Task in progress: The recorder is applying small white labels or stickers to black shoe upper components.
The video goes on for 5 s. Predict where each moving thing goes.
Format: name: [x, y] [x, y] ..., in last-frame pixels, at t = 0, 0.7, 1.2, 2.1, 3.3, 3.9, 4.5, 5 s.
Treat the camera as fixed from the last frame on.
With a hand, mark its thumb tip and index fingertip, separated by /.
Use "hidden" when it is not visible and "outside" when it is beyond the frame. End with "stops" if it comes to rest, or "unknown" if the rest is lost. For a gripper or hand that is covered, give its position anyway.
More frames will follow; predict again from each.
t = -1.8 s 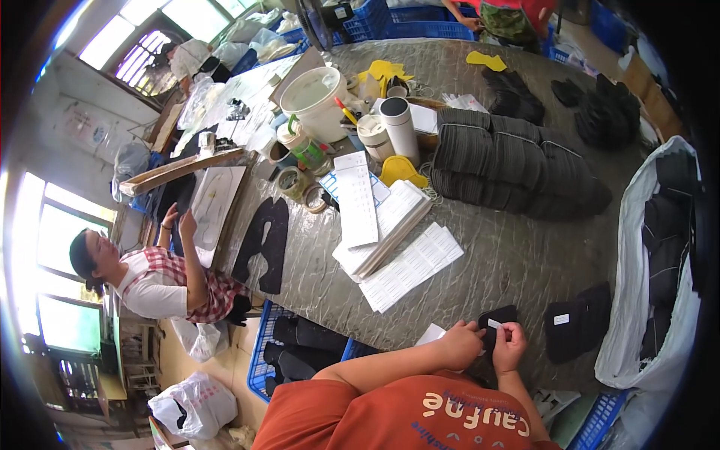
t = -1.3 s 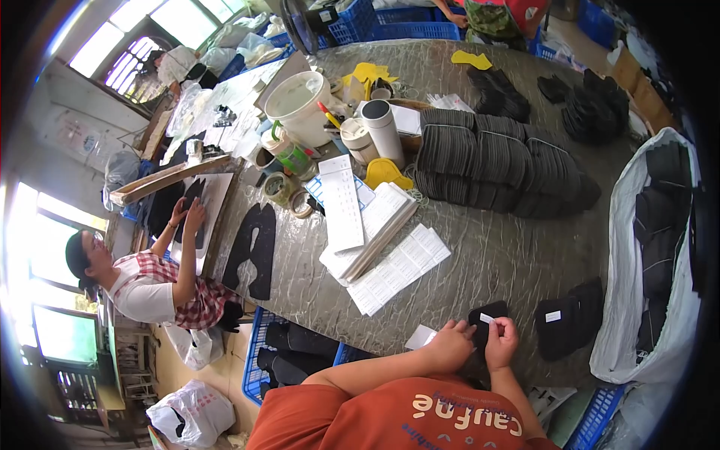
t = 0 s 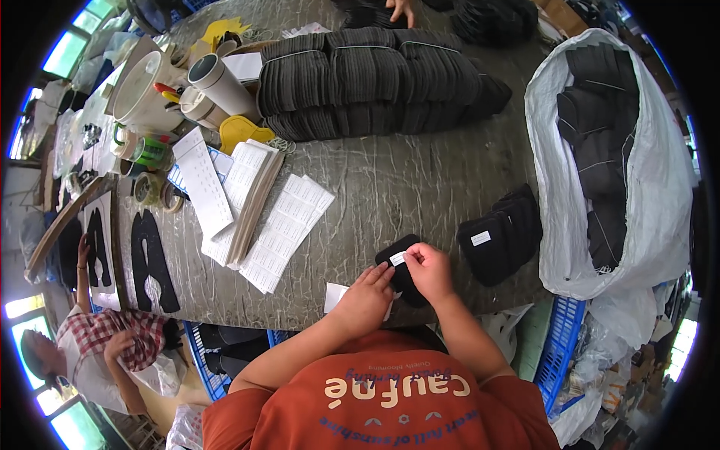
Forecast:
small white label sheet: [341, 299] [341, 295] [373, 310] [372, 316] [357, 307] [355, 315] [383, 302] [370, 288]
black shoe piece: [404, 271] [407, 270] [426, 268] [486, 252] [486, 252] [486, 252] hidden hidden
black shoe piece: hidden hidden [402, 271] [402, 271] [402, 271] [404, 272] [484, 250] [484, 251]
small white sticker: [398, 258] [400, 255] [424, 250] [478, 235] [478, 235] [478, 235] hidden hidden
small white sticker: hidden hidden hidden [408, 258] [397, 257] [396, 257] [479, 235] [480, 235]
left hand: [386, 301]/[383, 292] [383, 299]/[384, 290] [380, 301]/[378, 292] [377, 294]/[365, 295] [383, 300]/[379, 291] [377, 307]/[372, 301] [383, 279]/[376, 283] [371, 277]/[363, 271]
right hand: [404, 256]/[407, 255] [405, 252]/[420, 235] [435, 245]/[444, 246] [413, 259]/[415, 261] [402, 253]/[417, 241] [407, 252]/[411, 254] [478, 244]/[492, 234] [383, 289]/[387, 272]

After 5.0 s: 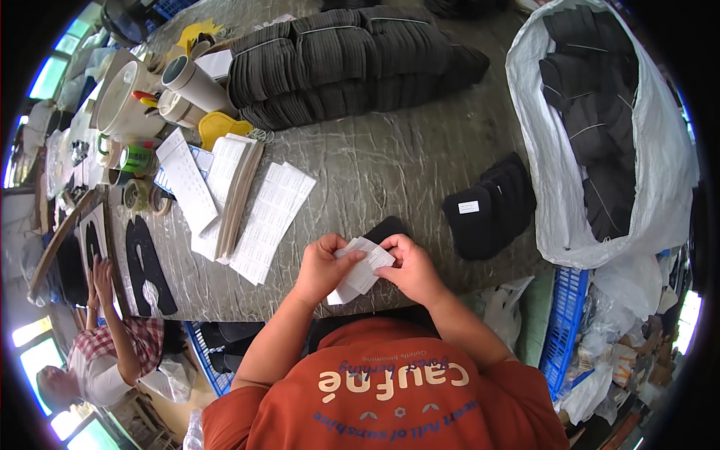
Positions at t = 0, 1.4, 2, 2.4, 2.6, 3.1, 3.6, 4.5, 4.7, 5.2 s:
small white label sheet: [360, 270] [373, 293] [367, 299] [370, 285] [366, 281] [367, 294] [361, 298] [318, 268] [318, 255] [303, 232]
black shoe piece: [388, 235] [388, 235] [396, 253] [470, 230] stops
black shoe piece: hidden hidden hidden [381, 243] [381, 243] [381, 243] [382, 252] [500, 218] [502, 212] [497, 222]
small white sticker: hidden [384, 240] [391, 237] [465, 212] stops
small white sticker: hidden hidden hidden hidden hidden [383, 242] [385, 239] [491, 204] stops
left hand: [360, 258]/[351, 254] [373, 286]/[371, 273] [373, 285]/[367, 278] [368, 260]/[367, 256] [363, 258]/[357, 259] [374, 279]/[368, 270] [372, 281]/[370, 272] [318, 238]/[313, 248] [315, 221]/[312, 236] [286, 201]/[279, 193]
right hand: [373, 271]/[376, 253] [390, 238]/[400, 223] [406, 228]/[414, 229] [420, 246]/[425, 237] [387, 262]/[389, 259] [390, 239]/[392, 240] [390, 237]/[397, 229] [510, 212]/[525, 201] [465, 225]/[480, 209] [565, 183]/[582, 177]

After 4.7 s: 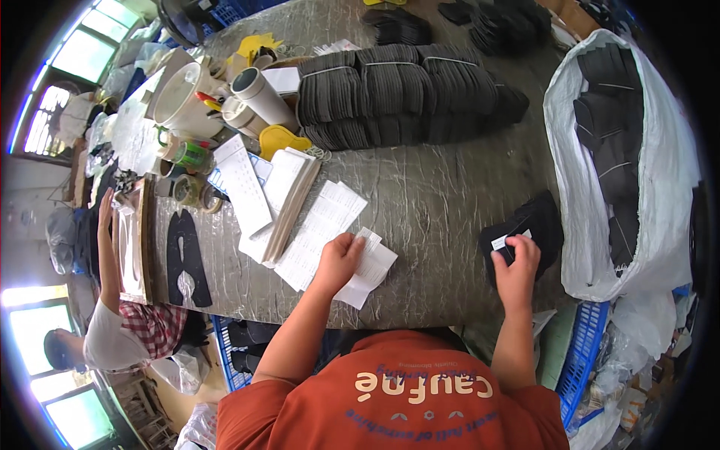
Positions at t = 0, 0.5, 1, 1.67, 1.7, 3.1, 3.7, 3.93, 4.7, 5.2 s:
small white label sheet: [367, 269] [357, 249] [364, 242] stops
thick stack of black shoe pieces: hidden hidden [611, 184] [609, 189] [606, 189] [422, 282] [402, 283] [418, 271] [415, 247] [418, 234]
large white woven sack: [620, 166] [620, 166] [634, 174] [636, 177] [637, 178] [612, 240] stops
left hand: [361, 240]/[356, 253] [334, 218]/[327, 210] [317, 222]/[304, 207] [315, 240]/[304, 224] [316, 241]/[305, 225] [384, 242]/[389, 241] [311, 267]/[312, 274] [344, 233]/[350, 236] [350, 286]/[348, 291] [251, 179]/[245, 161]
right hand: [497, 256]/[511, 242] [591, 221]/[606, 216] [631, 183]/[625, 182] [632, 220]/[623, 206] [630, 223]/[621, 208] [412, 238]/[413, 210] [435, 254]/[449, 227] [400, 311]/[407, 248] [402, 236]/[398, 206] [504, 316]/[512, 316]

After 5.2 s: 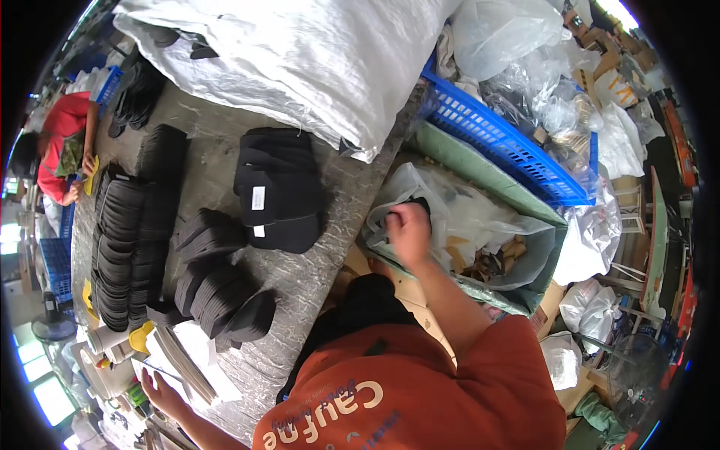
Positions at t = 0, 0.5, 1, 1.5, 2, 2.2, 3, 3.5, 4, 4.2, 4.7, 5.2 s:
thick stack of black shoe pieces: [223, 297] [223, 297] [223, 297] [223, 297] [223, 297] [223, 297] [223, 297] [223, 297] [231, 285] [243, 292] [263, 302] [261, 299]
medium stack of black shoe pieces: [417, 210] [409, 228] [419, 226] [413, 230] [399, 229] [387, 230] [337, 264] [328, 296] [346, 289] [315, 309] [291, 318] hidden
thin stack of black shoe pieces: [252, 318] [275, 336] [269, 337] [269, 337] [269, 337] [269, 337] [267, 325] [297, 321] [307, 304] [278, 311] hidden hidden
left hand: [153, 374]/[143, 368] [263, 348]/[252, 334] [400, 232]/[381, 218] [398, 272]/[403, 256] [390, 274]/[370, 270] [384, 270]/[357, 274] [280, 342]/[257, 316] [284, 330]/[257, 311] [246, 307]/[210, 289] [259, 310]/[219, 296] [303, 347]/[233, 306] [299, 335]/[235, 302]
right hand: [383, 226]/[388, 217] [409, 238]/[423, 217] [440, 235]/[436, 206] [432, 227]/[423, 205] [416, 230]/[404, 210] [413, 227]/[400, 210] [344, 260]/[329, 249] [329, 299]/[308, 273] [363, 282]/[326, 281] [327, 306]/[297, 293] [310, 315]/[291, 273] [259, 293]/[259, 272]

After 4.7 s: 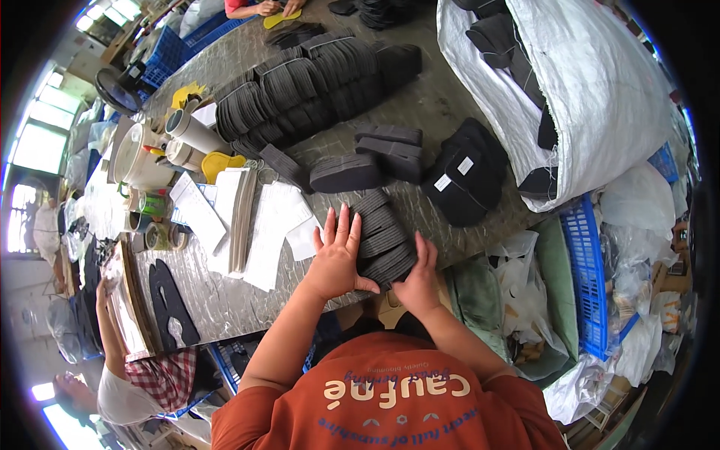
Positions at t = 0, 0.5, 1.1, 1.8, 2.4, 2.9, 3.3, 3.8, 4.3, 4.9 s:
small white label sheet: [300, 231] [300, 231] [300, 231] [300, 231] [300, 231] [300, 231] [300, 231] [300, 231] [300, 231] [312, 219]
black shoe piece: hidden hidden hidden hidden hidden hidden hidden hidden [380, 269] [371, 247]
thick stack of black shoe pieces: [380, 234] [382, 230] [385, 228] [384, 232] [383, 232] [381, 239] [387, 241] [385, 245] [380, 256] [376, 250]
right hand: [399, 274]/[422, 233] [387, 225]/[399, 211] [402, 214]/[404, 209] [394, 223]/[395, 224] [482, 229]/[483, 225] [399, 277]/[410, 228] [405, 245]/[401, 198] [402, 325]/[412, 263] [381, 268]/[405, 213] [375, 234]/[385, 196]

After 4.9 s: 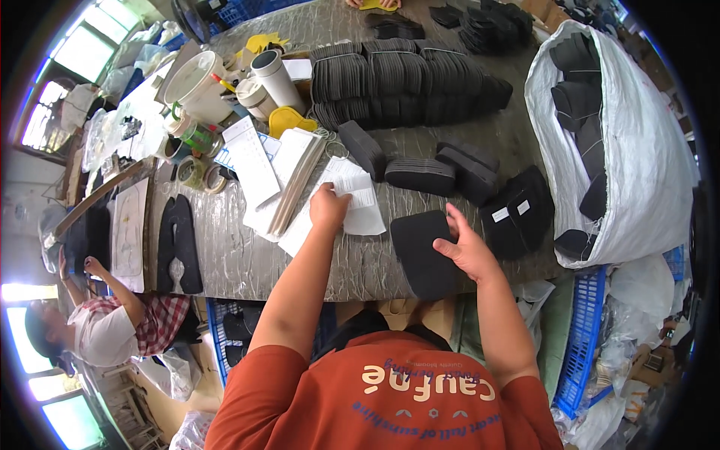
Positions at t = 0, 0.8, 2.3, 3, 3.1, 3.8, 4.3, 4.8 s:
small white label sheet: [360, 207] [353, 267] hidden [385, 272] [384, 272] [384, 266] [353, 248] [350, 255]
black shoe piece: [428, 252] [411, 223] [411, 223] [427, 246] [451, 244] [494, 234] stops
small white sticker: hidden hidden [421, 240] [430, 236] [456, 231] [490, 222] stops
small white sticker: hidden hidden hidden hidden hidden [432, 240] [419, 245] [420, 243]
thick stack of black shoe pieces: [428, 256] [416, 234] stops
left hand: [343, 194]/[325, 189] [361, 260]/[360, 256] [393, 291]/[394, 278] [382, 290]/[383, 282] [383, 287]/[383, 281] [383, 268]/[372, 271] [396, 290]/[385, 279] [399, 288]/[391, 276]
right hand: [432, 241]/[444, 209] [387, 265]/[393, 254] [432, 239]/[446, 235] [450, 231]/[459, 235] [473, 227]/[482, 232] [440, 249]/[445, 250] [428, 241]/[428, 245] [427, 244]/[438, 232]

